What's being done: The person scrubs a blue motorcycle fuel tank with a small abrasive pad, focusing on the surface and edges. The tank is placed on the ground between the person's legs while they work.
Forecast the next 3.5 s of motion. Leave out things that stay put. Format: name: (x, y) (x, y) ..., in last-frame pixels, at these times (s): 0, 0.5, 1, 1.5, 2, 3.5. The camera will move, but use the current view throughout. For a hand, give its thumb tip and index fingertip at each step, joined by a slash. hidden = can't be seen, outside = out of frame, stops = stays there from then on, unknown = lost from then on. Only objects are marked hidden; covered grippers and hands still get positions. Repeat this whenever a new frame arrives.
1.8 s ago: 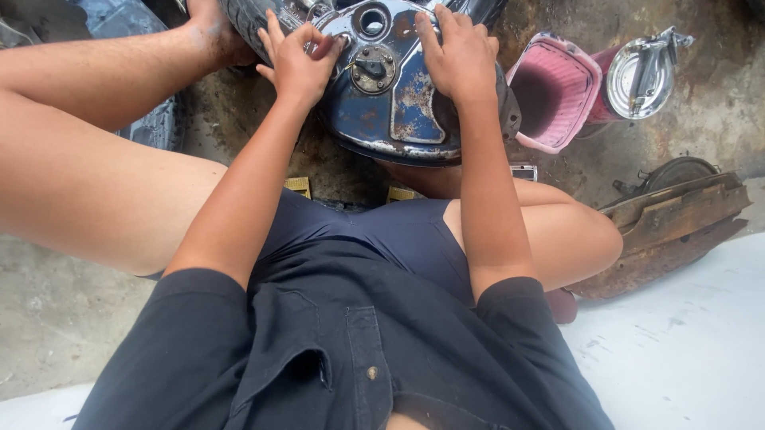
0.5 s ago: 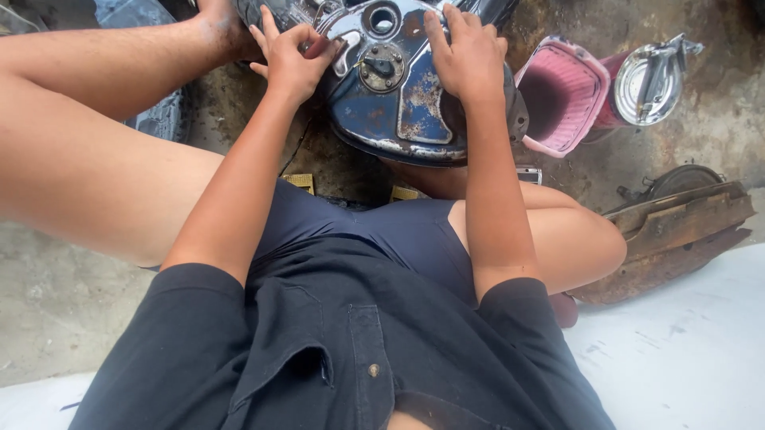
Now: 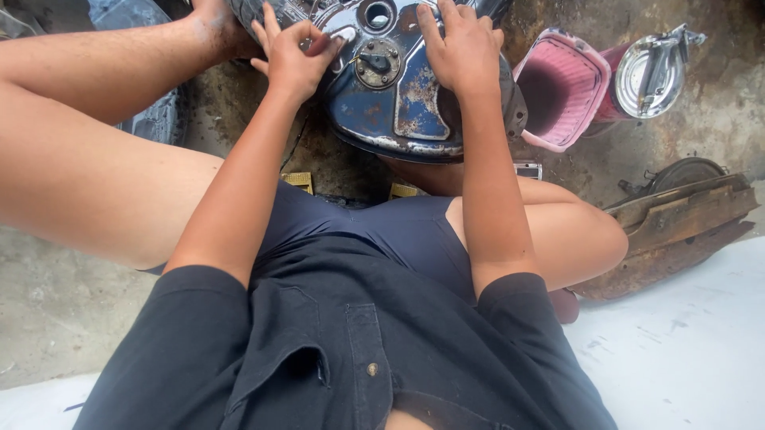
folded reddish-brown abrasive pad: (318, 44) (325, 38) (333, 26) (328, 34) (327, 46) (314, 43)
left hand: (339, 40)/(321, 53) (343, 32)/(326, 42) (351, 28)/(334, 34) (349, 32)/(331, 40) (346, 40)/(327, 54) (333, 41)/(316, 56)

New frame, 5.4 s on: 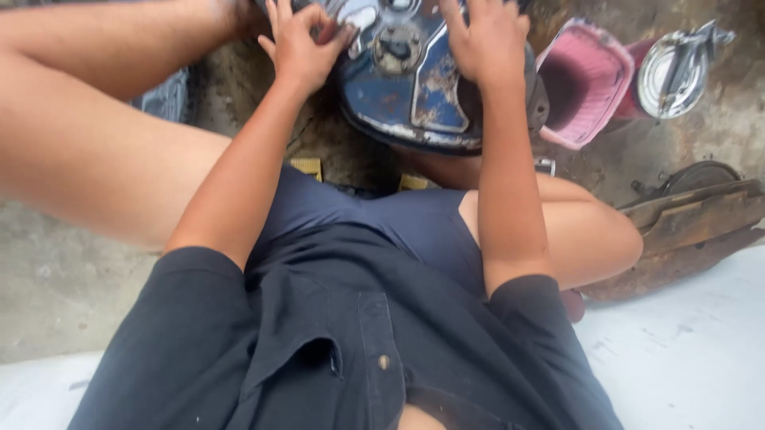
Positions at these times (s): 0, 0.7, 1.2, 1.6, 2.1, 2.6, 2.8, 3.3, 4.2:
folded reddish-brown abrasive pad: (326, 32) (309, 17) (327, 23) (317, 30) (337, 36) (339, 24) (340, 12) (338, 18) (339, 28)
left hand: (353, 33)/(328, 47) (327, 3)/(303, 27) (345, 13)/(325, 28) (341, 19)/(317, 37) (361, 27)/(338, 40) (361, 15)/(337, 32) (360, 4)/(334, 22) (361, 10)/(335, 31) (357, 30)/(343, 31)

